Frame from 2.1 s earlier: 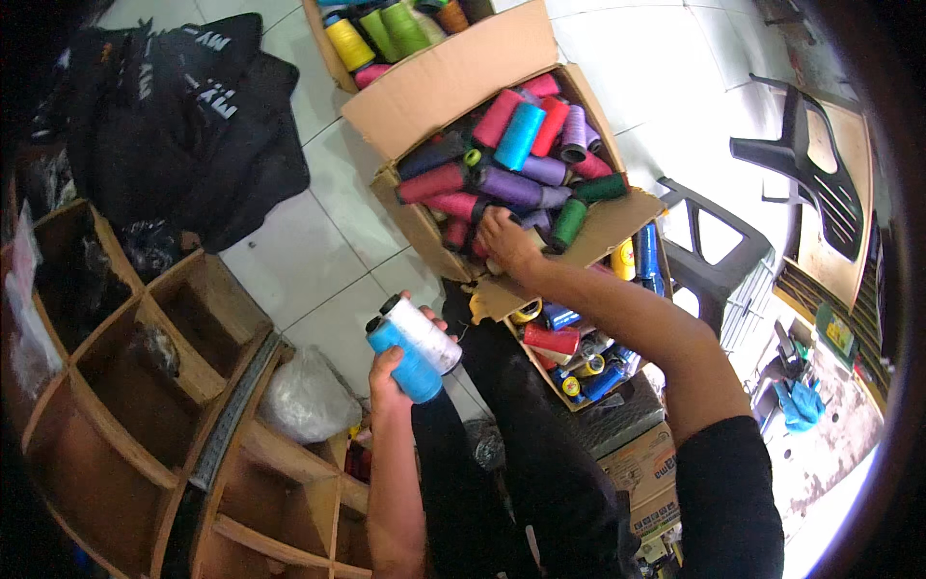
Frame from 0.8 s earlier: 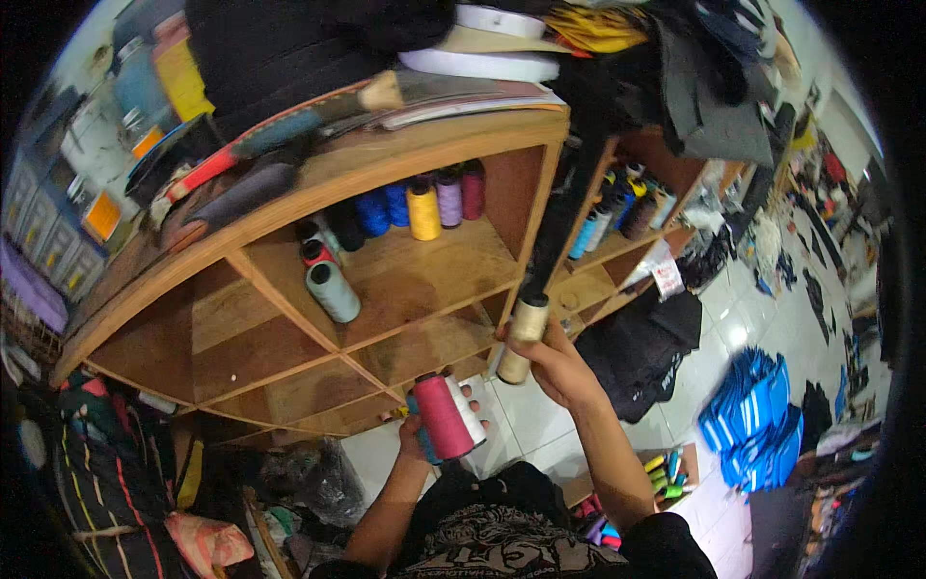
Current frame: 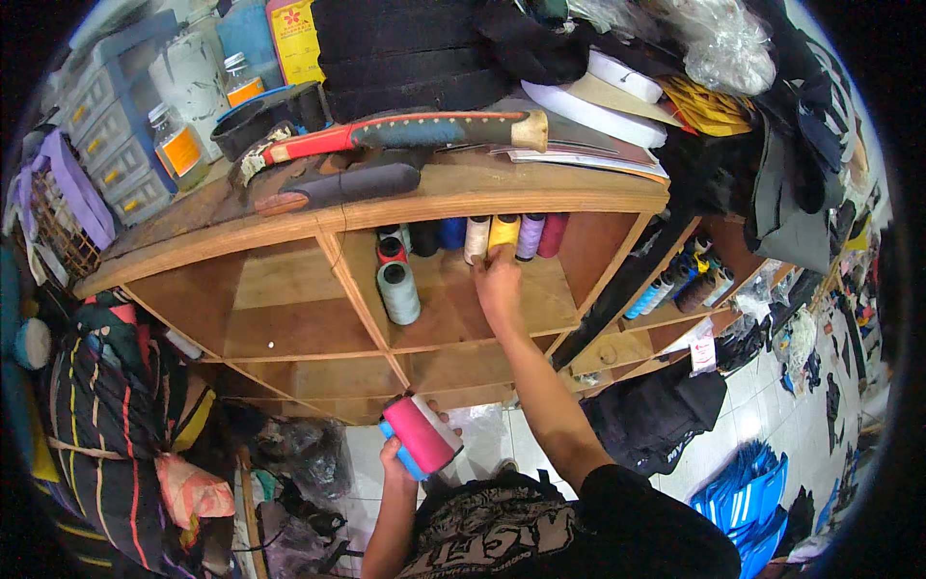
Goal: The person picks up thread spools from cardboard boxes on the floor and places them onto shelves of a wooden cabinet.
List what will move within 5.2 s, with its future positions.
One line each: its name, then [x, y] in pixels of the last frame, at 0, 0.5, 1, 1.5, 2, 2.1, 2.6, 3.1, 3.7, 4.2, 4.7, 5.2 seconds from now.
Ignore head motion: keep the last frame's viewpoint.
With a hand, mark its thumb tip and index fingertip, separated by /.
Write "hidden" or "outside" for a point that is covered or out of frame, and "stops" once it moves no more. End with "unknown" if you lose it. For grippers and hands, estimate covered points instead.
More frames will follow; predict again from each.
sky blue thread spool: [404, 453] [394, 434] [414, 424] [400, 437] [402, 440] [401, 439] [405, 435] [396, 401] [369, 403] [361, 411] [415, 427] [401, 436]
white thread spool: [440, 426] [432, 405] [430, 401] [416, 414] [417, 414] [416, 413] [423, 408] [431, 322] [383, 311] [358, 309] [459, 402] [415, 347]
pink thread spool: [420, 434] [410, 413] [474, 271] [452, 244] [450, 239] [450, 238] [448, 247] stops
left hand: [394, 441]/[417, 400] [388, 423]/[405, 389] [413, 415]/[412, 380] [395, 425]/[398, 400] [398, 429]/[398, 395] [394, 430]/[396, 393] [396, 424]/[400, 378] [417, 377]/[389, 342] [376, 364]/[355, 347] [333, 366]/[346, 352] [441, 440]/[417, 401] [422, 405]/[386, 392]
right hand: [476, 257]/[493, 253] [428, 383]/[443, 366] [468, 294]/[478, 277] [450, 262]/[471, 255] [443, 260]/[467, 254] [441, 256]/[467, 252] [416, 406]/[425, 392] [433, 317]/[440, 320] [407, 372]/[403, 361] [418, 385]/[407, 385] [440, 367]/[438, 350] [440, 378]/[441, 378]

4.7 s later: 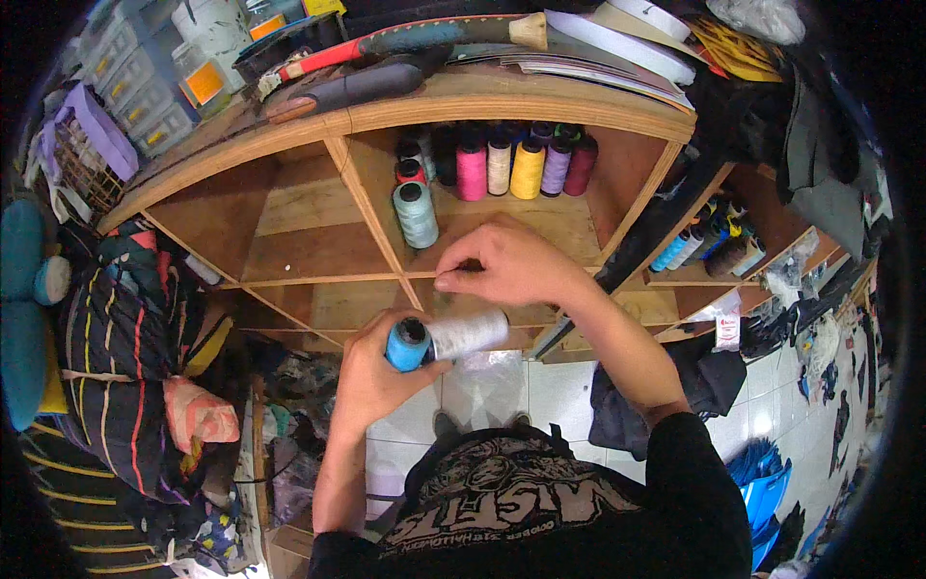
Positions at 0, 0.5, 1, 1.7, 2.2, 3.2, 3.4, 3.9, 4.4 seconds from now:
sky blue thread spool: [408, 345] [389, 348] [405, 354] [416, 366] [414, 357] [437, 189] [439, 196] stops
white thread spool: [467, 333] [424, 269] [455, 291] [437, 171] [440, 177] [436, 162] stops
left hand: [441, 368]/[420, 324] [423, 327]/[384, 307] [435, 340]/[412, 313] [428, 343]/[415, 320] [421, 336]/[413, 318] [432, 348]/[382, 306] [433, 349]/[407, 311] [537, 432]/[533, 435] [562, 535]/[563, 532]
right hand: [445, 288]/[446, 271] [443, 298]/[446, 300] [490, 276]/[474, 244] [428, 176]/[432, 125] [441, 160]/[456, 123] [434, 222]/[451, 198] [447, 228]/[458, 206] [542, 462]/[545, 456] [545, 544]/[553, 551]

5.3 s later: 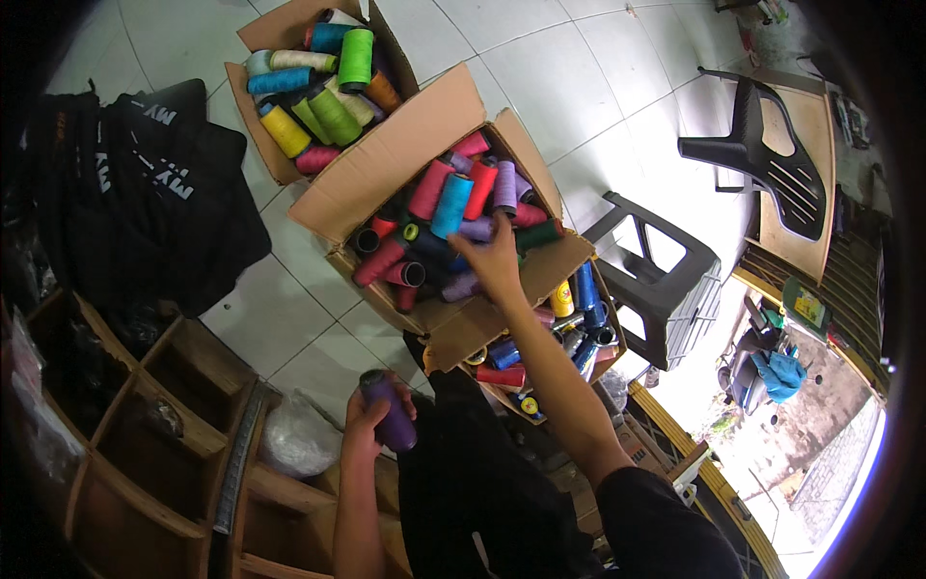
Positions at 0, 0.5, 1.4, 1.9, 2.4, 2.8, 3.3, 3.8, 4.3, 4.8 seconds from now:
dark purple thread spool: [389, 411] [380, 423] outside outside outside outside outside outside outside outside
turquoise thread spool: [451, 206] [464, 222] outside outside outside stops
red thread spool: [479, 188] [486, 182] outside outside outside outside outside outside stops
left hand: [386, 404]/[391, 378] [375, 410]/[376, 382] outside outside outside outside outside outside outside outside
right hand: [452, 239]/[498, 209] [452, 209]/[504, 158] outside outside outside outside outside outside outside outside

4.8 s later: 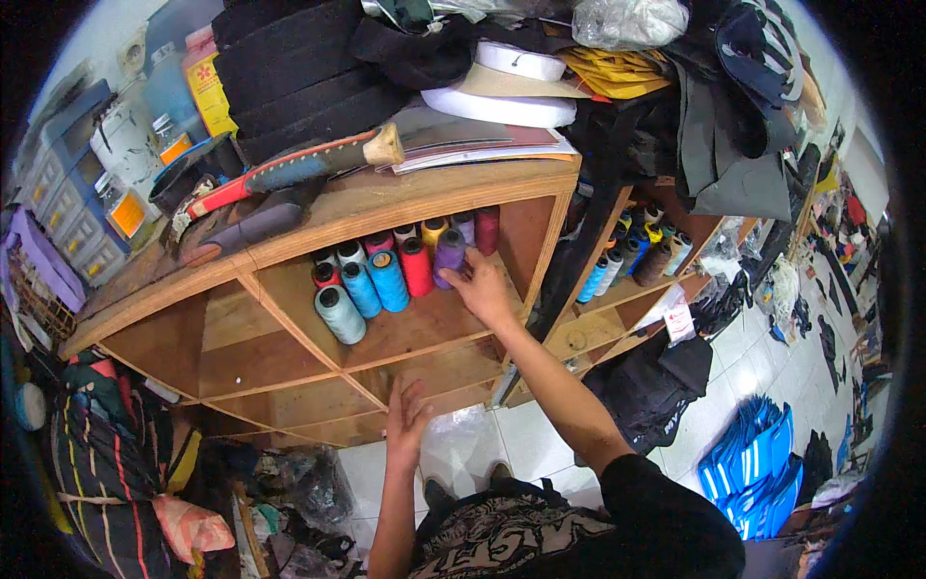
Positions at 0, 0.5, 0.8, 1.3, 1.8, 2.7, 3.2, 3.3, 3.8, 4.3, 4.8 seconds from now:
green thread spool: hidden hidden hidden hidden outside [556, 555] [567, 543] [571, 541] [565, 556] [572, 556] [579, 555]
large lavender thread spool: hidden hidden hidden hidden [576, 575] [576, 575] [577, 575] [582, 572] [583, 545] [602, 559] [580, 554]
dusty lavender thread spool: hidden hidden hidden hidden hidden hidden outside outside [560, 572] [567, 562] hidden
left hand: [431, 410]/[400, 377] [418, 425]/[390, 396] [438, 439]/[439, 435] [520, 492]/[526, 485] [558, 559]/[561, 555] [551, 565]/[559, 555] [570, 549]/[569, 539] [575, 551]/[571, 536] [569, 551]/[557, 538] [582, 555]/[573, 554] [583, 546]/[583, 542]
right hand: [442, 272]/[457, 251] [441, 280]/[460, 251] [492, 353]/[499, 332] [544, 560]/[546, 558] [544, 578]/outside outside/[579, 577] [556, 576]/outside [561, 575]/[579, 576] [577, 542]/[583, 549] [592, 558]/[598, 561] [599, 564]/[599, 566]

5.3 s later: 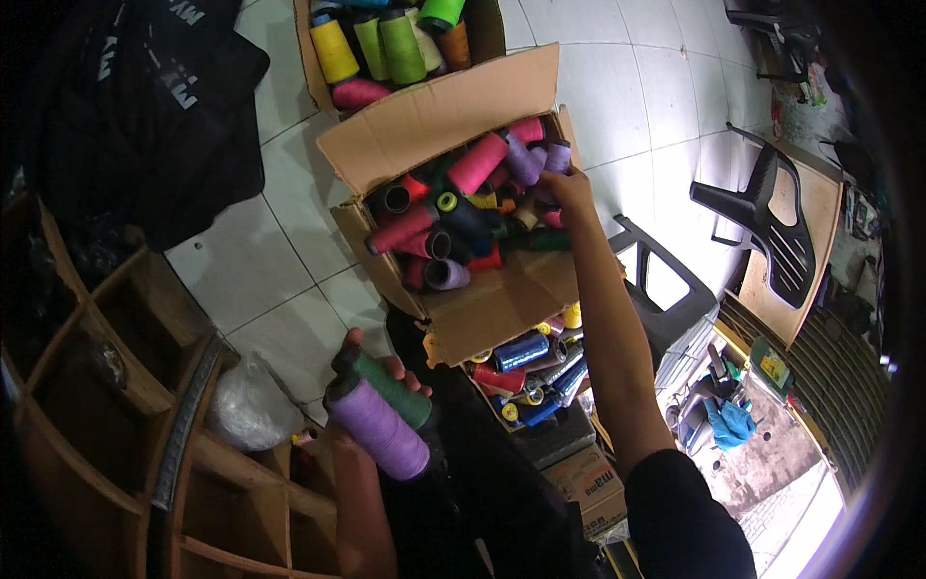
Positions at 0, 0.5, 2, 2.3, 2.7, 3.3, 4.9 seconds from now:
green thread spool: [388, 386] [370, 425] hidden hidden hidden outside outside
large lavender thread spool: [378, 427] [367, 461] outside outside outside outside outside
lavender thread spool: [524, 161] [542, 174] outside outside outside hidden hidden
left hand: [355, 415]/[359, 331] [348, 464]/[342, 357] outside outside outside outside outside

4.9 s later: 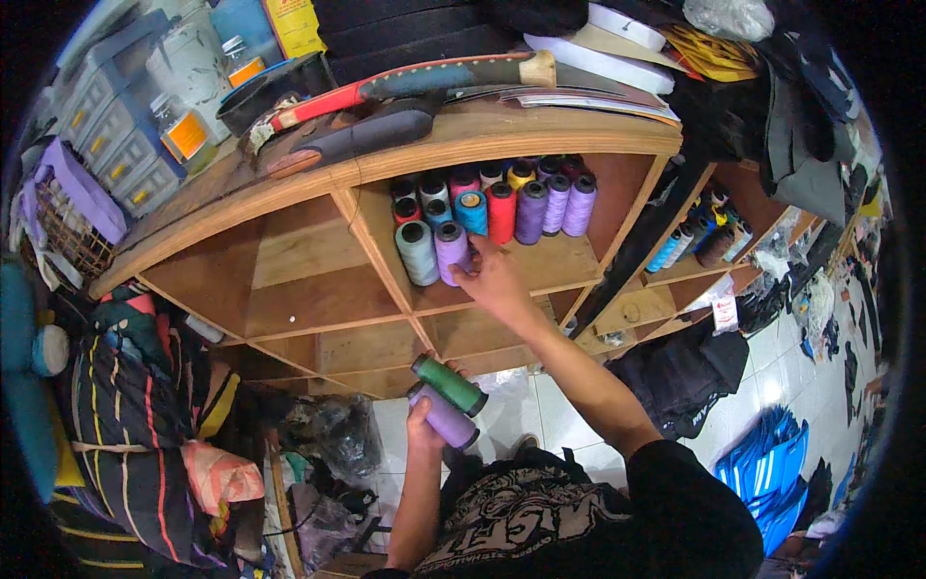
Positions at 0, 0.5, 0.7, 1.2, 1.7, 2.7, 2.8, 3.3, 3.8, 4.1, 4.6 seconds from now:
green thread spool: [450, 385] [471, 373] [494, 326] [490, 244] [490, 246] [490, 246] [490, 246] [490, 246] hidden hidden hidden
dusty lavender thread spool: [444, 417] [463, 406] [461, 407] [464, 415] [506, 346] [519, 235] [519, 235] [519, 235] hidden hidden hidden
left hand: [427, 402]/[434, 357] [453, 391]/[453, 342] [454, 392]/[453, 336] [455, 398]/[457, 347] [491, 357]/[470, 319] [514, 400]/[517, 404] [520, 418]/[522, 423] [596, 464]/[592, 464] [576, 540]/[574, 537] [562, 536]/[558, 534] [571, 526]/[567, 524]
right hand: [455, 269]/[467, 240] [472, 390]/[481, 365] [495, 338]/[500, 322] [485, 264]/[497, 245] [501, 364]/[504, 338] [550, 317]/[546, 310] [553, 371]/[549, 368] [550, 551]/[549, 552] [566, 530]/[591, 537] [565, 527]/[587, 526] [580, 533]/[596, 536]

